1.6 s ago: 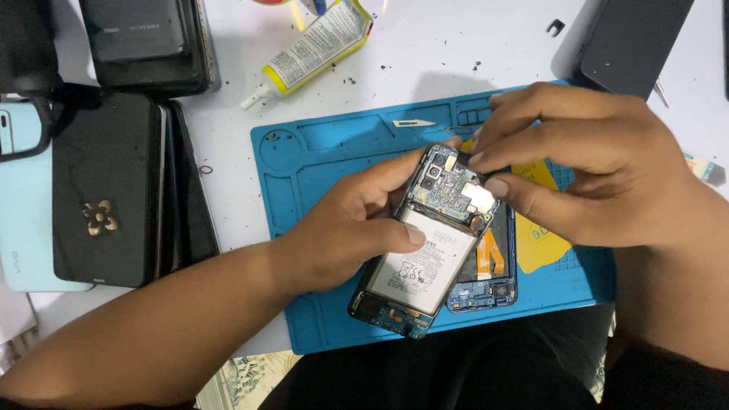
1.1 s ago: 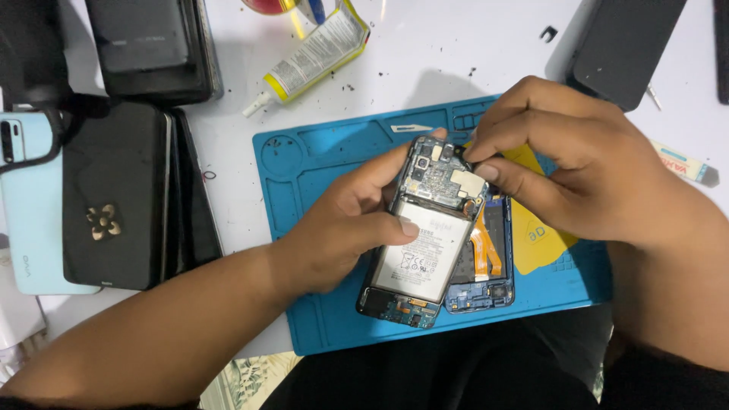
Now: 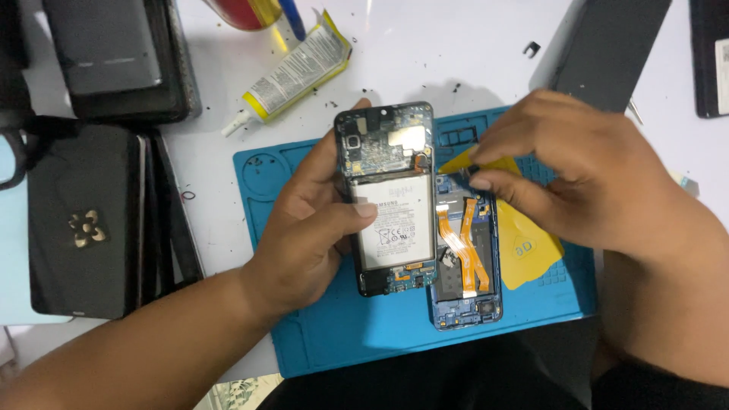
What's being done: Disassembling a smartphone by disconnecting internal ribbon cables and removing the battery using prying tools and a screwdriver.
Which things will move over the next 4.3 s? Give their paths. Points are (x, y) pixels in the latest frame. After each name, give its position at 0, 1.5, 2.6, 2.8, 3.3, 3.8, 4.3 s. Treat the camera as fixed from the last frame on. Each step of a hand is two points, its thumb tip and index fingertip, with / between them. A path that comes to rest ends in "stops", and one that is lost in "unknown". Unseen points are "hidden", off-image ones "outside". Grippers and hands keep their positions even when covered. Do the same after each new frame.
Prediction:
opened phone chassis with white battery: (390, 200) (409, 222) (388, 210) (388, 211) (390, 212) (392, 215) (392, 218)
blue-green phone motherboard: (386, 141) (413, 169) (382, 152) (384, 153) (387, 157) (393, 164) (395, 167)
small black camera module: (352, 142) (384, 169) (350, 154) (352, 155) (356, 160) (362, 166) (365, 169)
left hand: (371, 208)/(365, 110) (397, 230)/(393, 132) (371, 181)/(377, 135) (373, 182)/(375, 132) (377, 187)/(382, 144) (386, 195)/(385, 154) (388, 197)/(389, 156)
right hand: (474, 188)/(480, 163) (500, 170)/(457, 160) (496, 123)/(493, 113) (449, 164)/(446, 150) (455, 158)/(455, 153) (471, 155)/(467, 158) (470, 151)/(464, 154)

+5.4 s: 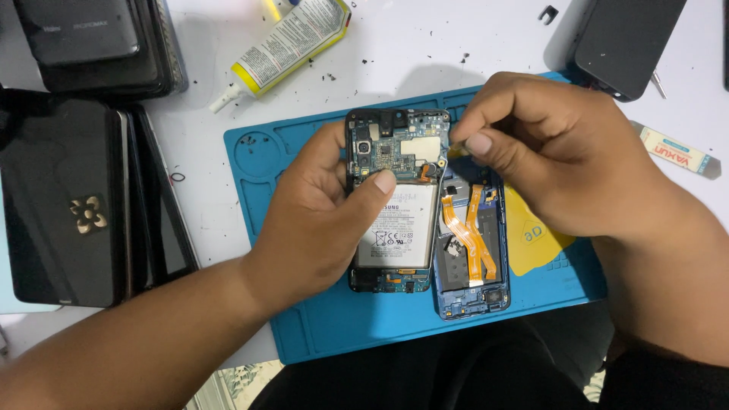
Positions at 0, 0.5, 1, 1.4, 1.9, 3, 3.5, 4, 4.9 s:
blue-green phone motherboard: (399, 147) (399, 147) (397, 145) (396, 144) (401, 148) (410, 159) (403, 148) stops
thin metal SIM ejector pin: (459, 147) (452, 164) hidden hidden hidden (461, 165) (470, 158) (476, 129) (466, 135)
left hand: (389, 179)/(391, 134) (389, 178)/(391, 135) (388, 177)/(390, 133) (387, 175)/(392, 135) (394, 180)/(398, 141) (398, 186)/(409, 143) (391, 178)/(398, 134) (394, 180)/(400, 132) (399, 185)/(393, 110)
right hand: (472, 137)/(458, 136) (466, 157)/(454, 158) (477, 138)/(445, 143) (485, 129)/(491, 107) (473, 138)/(453, 140) (478, 160)/(476, 145) (486, 149)/(478, 126) (485, 114)/(493, 103) (486, 127)/(472, 122)

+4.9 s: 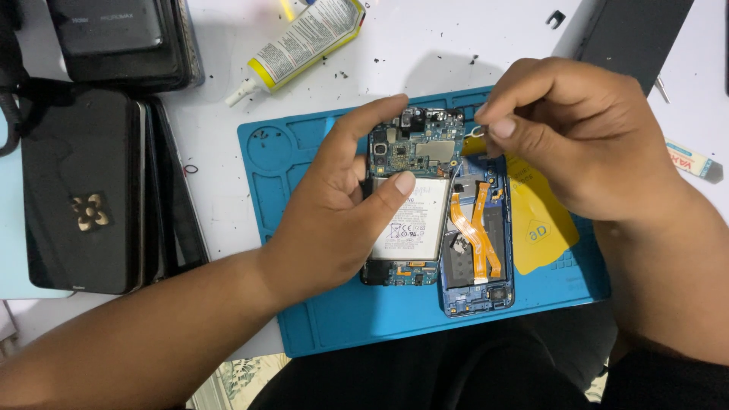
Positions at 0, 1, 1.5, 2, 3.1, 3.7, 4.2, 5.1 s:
opened phone chassis with white battery: (409, 200) (409, 201) (408, 199) (414, 210) (401, 189) stops
blue-green phone motherboard: (417, 147) (418, 153) (442, 160) (453, 181) (424, 141) (426, 143) stops
small black camera module: (380, 149) (383, 152) hidden hidden (460, 172) (463, 171) (471, 170) (464, 176)
left hand: (411, 179)/(407, 106) (411, 179)/(409, 102) (397, 193)/(408, 117) (411, 193)/(415, 202) (403, 171)/(397, 182) (411, 179)/(407, 190) (405, 174)/(405, 181) (409, 178)/(406, 188)
right hand: (496, 124)/(482, 120) (469, 154)/(458, 119) (504, 150)/(491, 122) (497, 151)/(485, 132) (471, 171)/(475, 171) (470, 156)/(474, 162) (484, 160)/(477, 157) (469, 164)/(470, 169)

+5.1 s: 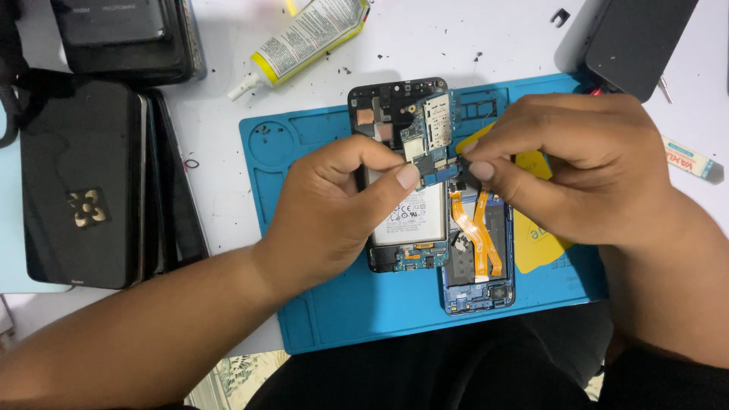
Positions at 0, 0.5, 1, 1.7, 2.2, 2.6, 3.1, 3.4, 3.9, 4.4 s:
blue-green phone motherboard: (433, 141) (432, 140) (435, 144) (440, 148) (445, 155) (446, 157) (446, 155) (433, 129) (435, 131) (437, 182)
left hand: (412, 173)/(409, 184) (415, 176)/(413, 184) (415, 176)/(411, 183) (414, 175)/(416, 179) (413, 176)/(419, 175) (412, 173)/(418, 178) (412, 172)/(419, 177) (403, 161)/(414, 161) (408, 166)/(417, 169) (419, 188)/(425, 180)
right hand: (473, 159)/(474, 165) (473, 156)/(471, 162) (477, 154)/(473, 158) (484, 165)/(483, 151) (478, 172)/(478, 155) (483, 180)/(482, 161) (486, 176)/(484, 162) (515, 130)/(477, 157) (462, 168)/(469, 179) (481, 185)/(511, 196)

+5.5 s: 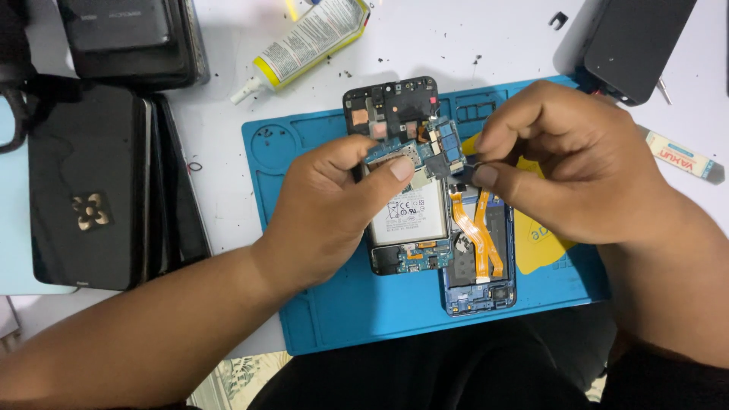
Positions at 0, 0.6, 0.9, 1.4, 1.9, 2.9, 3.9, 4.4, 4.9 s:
blue-green phone motherboard: (419, 158) (425, 163) (425, 164) (420, 160) (428, 179) (436, 167) (430, 168) (435, 160) (422, 166)
small black camera module: (465, 174) hidden hidden hidden hidden (492, 143) (477, 229) stops
left hand: (406, 168)/(410, 178) (410, 165)/(411, 186) (413, 169)/(418, 182) (408, 166)/(407, 186) (424, 181)/(425, 194) (413, 171)/(359, 206) (409, 162)/(415, 190) (387, 144)/(389, 201) (429, 190)/(432, 182)
right hand: (480, 171)/(487, 152) (489, 179)/(485, 166) (483, 184)/(483, 169) (497, 131)/(478, 127) (434, 175)/(458, 125) (497, 132)/(486, 112) (465, 179)/(463, 118) (476, 157)/(476, 103) (466, 161)/(463, 107)

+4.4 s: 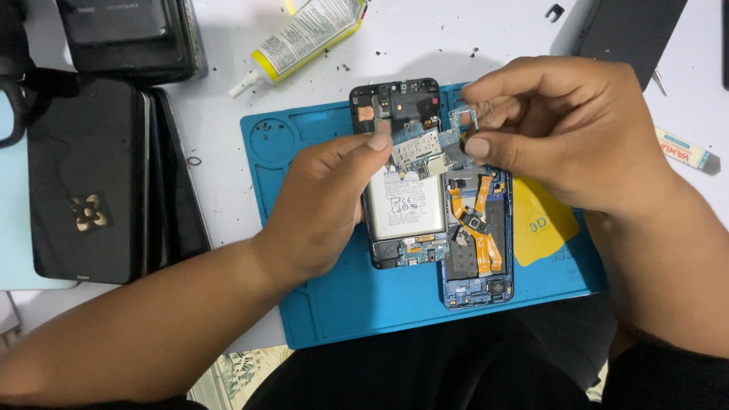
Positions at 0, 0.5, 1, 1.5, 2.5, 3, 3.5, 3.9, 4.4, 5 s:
opened phone chassis with white battery: (403, 178) (405, 182) (403, 183) (402, 192) (380, 157) (385, 159) (410, 183) (426, 201) (433, 213) (441, 229)
blue-green phone motherboard: (428, 149) (416, 155) (400, 163) (398, 198) (471, 233) (474, 225) (474, 225) (474, 225) (474, 225) hidden
thin metal SIM ejector pin: hidden hidden hidden hidden (493, 172) hidden hidden hidden (555, 114) hidden
left hand: (382, 138)/(385, 195) (424, 183)/(428, 176) (416, 179)/(431, 172) (399, 163)/(416, 183) (311, 116)/(339, 177) (323, 119)/(342, 173) (395, 161)/(355, 71) (418, 183)/(403, 91) (428, 204)/(424, 107) (427, 217)/(434, 118)
right hand: (471, 151)/(470, 97) (461, 155)/(457, 101) (459, 147)/(464, 96) (459, 165)/(475, 138) (495, 190)/(470, 174) (502, 165)/(482, 148) (519, 78)/(528, 83) (501, 96)/(508, 91) (517, 117)/(535, 108) (546, 118)/(523, 93)

